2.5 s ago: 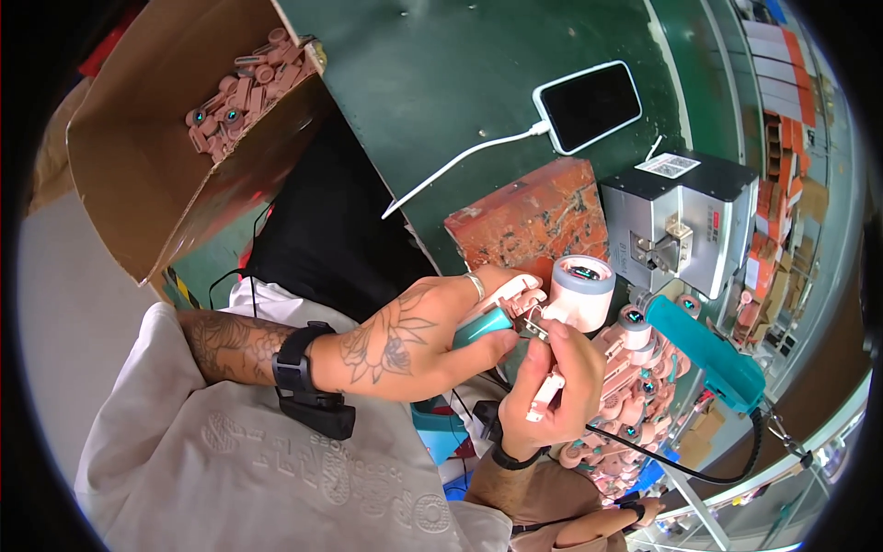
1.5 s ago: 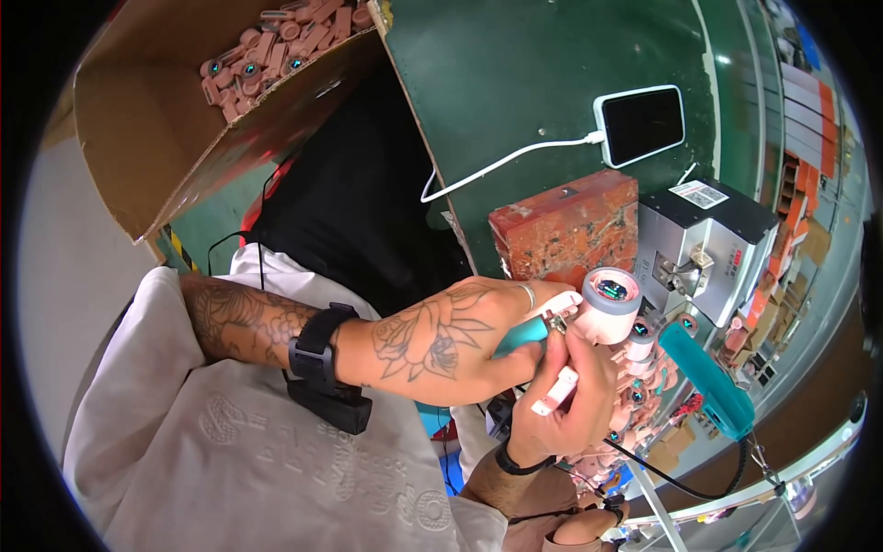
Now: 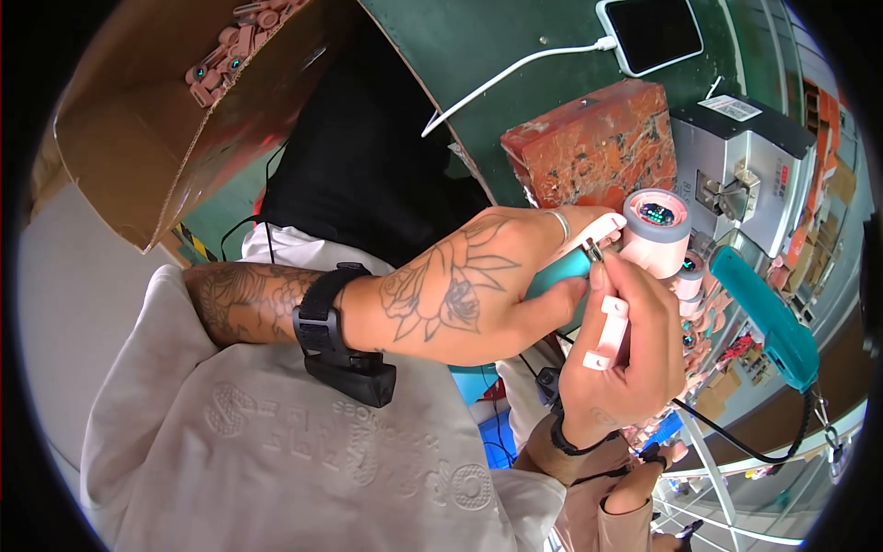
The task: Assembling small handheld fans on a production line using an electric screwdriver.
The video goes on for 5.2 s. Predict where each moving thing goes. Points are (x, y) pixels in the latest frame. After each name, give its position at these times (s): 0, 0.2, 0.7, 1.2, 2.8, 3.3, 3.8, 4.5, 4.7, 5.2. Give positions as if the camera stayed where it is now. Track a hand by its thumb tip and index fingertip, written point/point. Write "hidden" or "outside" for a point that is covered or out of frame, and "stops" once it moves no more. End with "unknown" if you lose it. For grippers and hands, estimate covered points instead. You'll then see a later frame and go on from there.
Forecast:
pink handheld fan: (614, 248) (614, 250) (611, 248) (611, 253) (613, 258) (617, 257) (603, 257) (597, 232) (604, 223) (619, 229)
pink handle cover: (607, 334) (608, 332) (604, 331) (609, 338) (669, 332) (674, 341) (659, 340) (687, 312) (661, 321) (602, 292)
left hand: (566, 292)/(609, 219) (560, 291)/(613, 218) (553, 289)/(607, 221) (563, 296)/(612, 224) (584, 281)/(576, 254) (588, 288)/(581, 250) (580, 288)/(570, 258) (610, 248)/(598, 268) (608, 237)/(620, 248) (597, 200)/(630, 237)
right hand: (597, 276)/(617, 258) (593, 281)/(617, 257) (596, 278)/(614, 260) (596, 283)/(614, 264) (630, 276)/(716, 258) (630, 278)/(727, 264) (623, 273)/(718, 257) (641, 285)/(723, 244) (623, 325)/(698, 288) (573, 275)/(646, 266)

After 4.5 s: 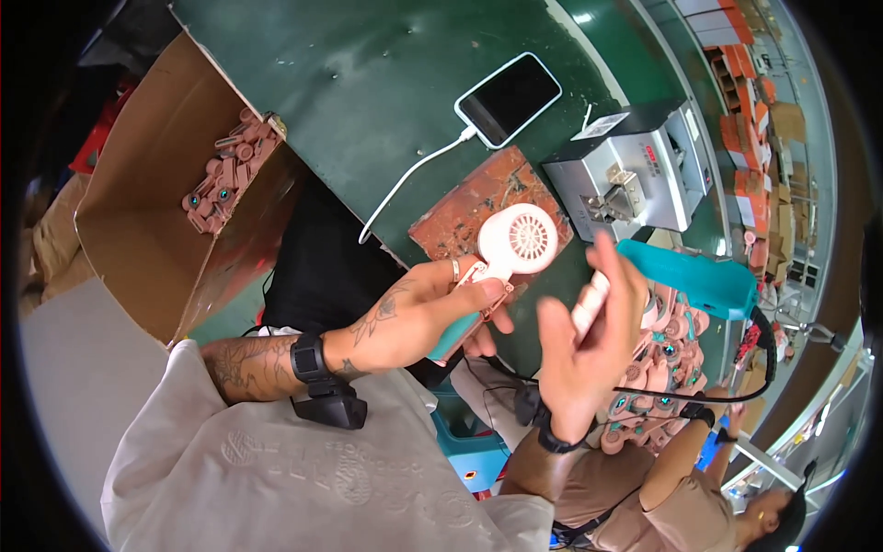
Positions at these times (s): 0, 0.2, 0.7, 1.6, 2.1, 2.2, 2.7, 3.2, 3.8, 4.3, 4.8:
pink handheld fan: (493, 273) (500, 266) (512, 265) (515, 269) (493, 259) (487, 255) (480, 258) (485, 256) (514, 254) (547, 276) (546, 281)
pink handle cover: (589, 306) (573, 324) (514, 317) (516, 306) (486, 314) (483, 312) (471, 311) (471, 307) (475, 274) (530, 281) (525, 284)
teal electric screwdriver: (688, 277) (688, 277) (688, 277) (688, 277) (688, 277) (688, 277) (688, 277) (688, 277) (683, 272) (656, 378) (660, 403)
left hand: (500, 280)/(509, 302) (500, 273)/(527, 281) (484, 250)/(530, 269) (516, 315)/(536, 286) (496, 267)/(526, 274) (491, 263)/(523, 266) (496, 271)/(512, 270) (471, 269)/(498, 269) (483, 274)/(510, 243) (521, 284)/(550, 267) (521, 291)/(552, 269)
right hand: (540, 300)/(598, 238) (535, 336)/(603, 285) (487, 312)/(544, 285) (493, 314)/(543, 284) (470, 350)/(515, 324) (453, 353)/(479, 330) (452, 347)/(453, 341) (449, 341)/(450, 343) (666, 299)/(700, 285) (660, 373)/(659, 323) (660, 457)/(667, 346)

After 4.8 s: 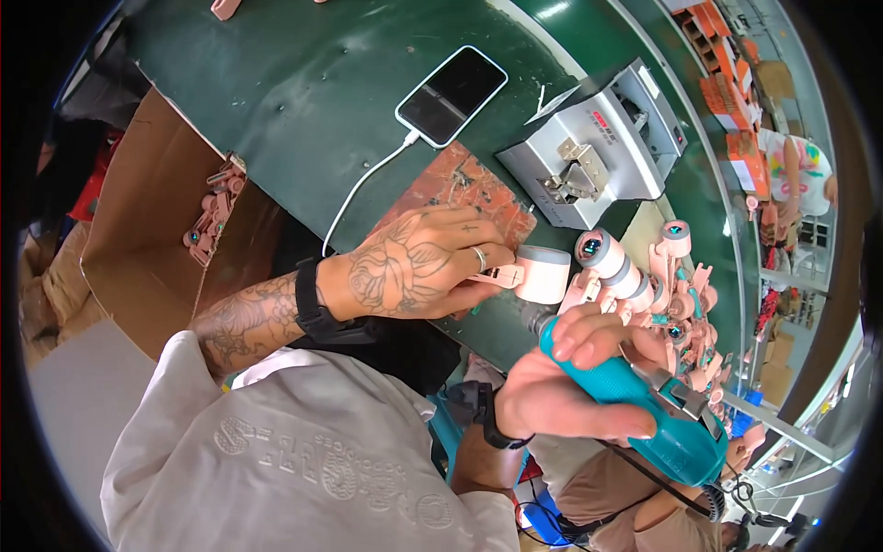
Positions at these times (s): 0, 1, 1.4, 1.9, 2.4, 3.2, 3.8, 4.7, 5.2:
pink handheld fan: (508, 276) (510, 269) (508, 275) (511, 273) (463, 251) (476, 286) (481, 291) (448, 284) (446, 267)
pink handle cover: (486, 282) (486, 283) (486, 283) (487, 278) (430, 302) (493, 349) (462, 361) (514, 298) (521, 304)
teal electric screwdriver: (636, 397) (619, 359) (633, 342) (640, 379) (647, 354) (640, 261) stops
left hand: (485, 290)/(511, 262) (489, 296)/(514, 263) (490, 290)/(509, 262) (493, 290)/(508, 263) (447, 265)/(458, 251) (450, 294)/(488, 304) (449, 342)/(478, 296) (446, 313)/(461, 312) (422, 293)/(429, 261)
right hand: (644, 458)/(642, 330) (605, 404)/(615, 256) (611, 359)/(625, 243) (657, 421)/(642, 283) (590, 372)/(621, 346) (486, 349)/(528, 310) (470, 330)/(475, 313) (515, 303)/(554, 272) (460, 328)/(492, 303)

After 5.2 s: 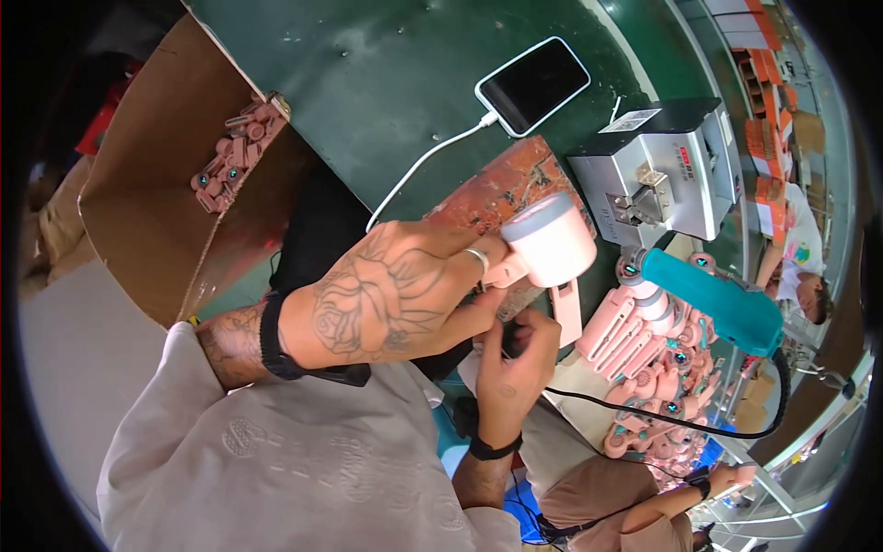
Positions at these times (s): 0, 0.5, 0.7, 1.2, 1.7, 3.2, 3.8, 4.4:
pink handheld fan: (510, 266) (525, 262) (527, 260) (528, 262) (526, 260) (525, 260) (524, 257) (524, 250)
thin green-handled metal file: hidden (560, 398) (584, 374) (561, 368) (540, 370) (519, 374) (508, 369) (555, 478)
left hand: (479, 288)/(495, 258) (497, 271)/(510, 251) (501, 271)/(531, 246) (500, 278)/(535, 246) (495, 272)/(529, 243) (505, 277)/(530, 247) (506, 278)/(521, 244) (513, 270)/(519, 245)
right hand: (492, 322)/(530, 302) (610, 442)/(616, 408) (612, 425)/(637, 400) (564, 394)/(611, 379) (532, 391)/(585, 398) (475, 388)/(537, 399) (472, 387)/(516, 400) (514, 426)/(556, 435)

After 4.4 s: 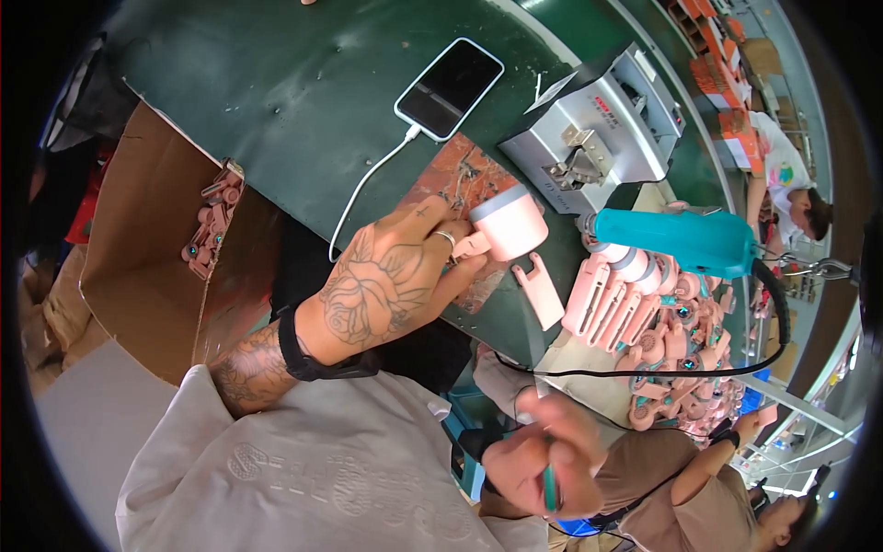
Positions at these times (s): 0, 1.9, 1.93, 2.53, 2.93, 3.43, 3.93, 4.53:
pink handheld fan: (473, 244) (438, 235) (437, 232) (445, 232) (445, 235) (459, 236) (466, 258) (487, 246)
pink handle cover: (539, 294) (439, 294) (436, 291) (442, 289) (444, 289) (456, 292) (435, 298) (459, 252)
teal electric screwdriver: (675, 239) (675, 239) (675, 239) (675, 239) (675, 239) (675, 239) (675, 239) (676, 272)
thin green-handled metal file: (545, 455) (521, 267) stops
left hand: (468, 265)/(467, 241) (450, 242)/(479, 236) (450, 239)/(479, 234) (461, 236)/(484, 228) (450, 232)/(480, 228) (456, 238)/(491, 230) (451, 276)/(462, 250) (471, 261)/(484, 235)
right hand: (495, 411)/(533, 411) (451, 350)/(475, 330) (446, 348)/(465, 330) (438, 330)/(440, 331) (435, 325)/(438, 323) (439, 330)/(437, 313) (518, 324)/(541, 313) (654, 252)/(671, 226)

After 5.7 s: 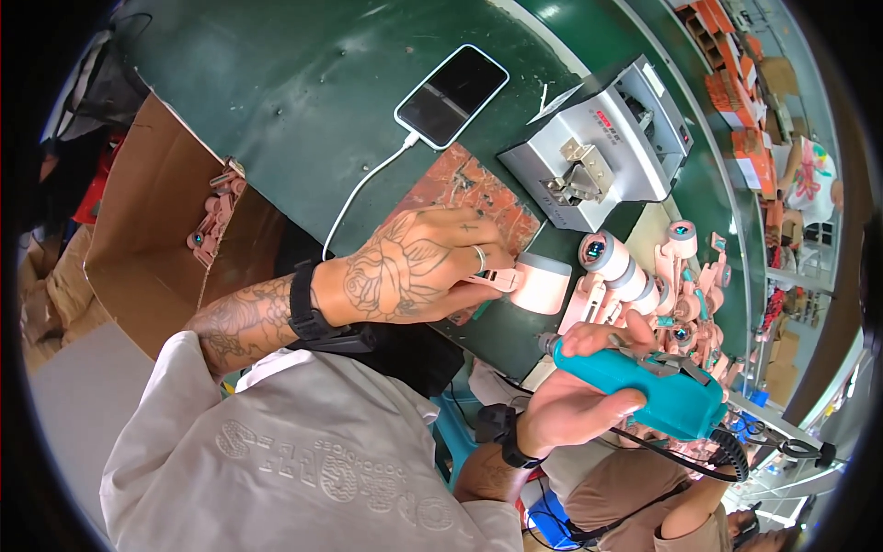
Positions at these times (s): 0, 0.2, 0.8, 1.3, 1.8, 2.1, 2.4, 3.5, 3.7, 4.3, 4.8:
pink handheld fan: (508, 280) (509, 278) (504, 253) (463, 266) (479, 282) (466, 286) (471, 287) (475, 291) (465, 289) (457, 281) (466, 282)
pink handle cover: (486, 284) (488, 283) (458, 264) (465, 319) (505, 387) (497, 352) (501, 344) (497, 356) (508, 350) (449, 358) (473, 346)
teal electric screwdriver: (640, 385) (628, 384) (633, 362) (660, 258) stops
left hand: (489, 294)/(508, 267) (491, 294)/(509, 268) (478, 278)/(485, 251) (430, 277)/(474, 286) (446, 277)/(489, 288) (447, 281)/(479, 299) (451, 293)/(477, 310) (451, 299)/(475, 310) (434, 281)/(479, 304) (434, 279)/(482, 298) (442, 279)/(492, 283)
right hand: (647, 414)/(630, 312) (633, 419)/(620, 311) (618, 373)/(643, 321) (434, 321)/(497, 272) (503, 356)/(559, 308) (471, 321)/(478, 306) (470, 320)/(476, 303) (466, 327)/(482, 309) (458, 344)/(494, 290) (435, 362)/(452, 290) (447, 338)/(506, 305)

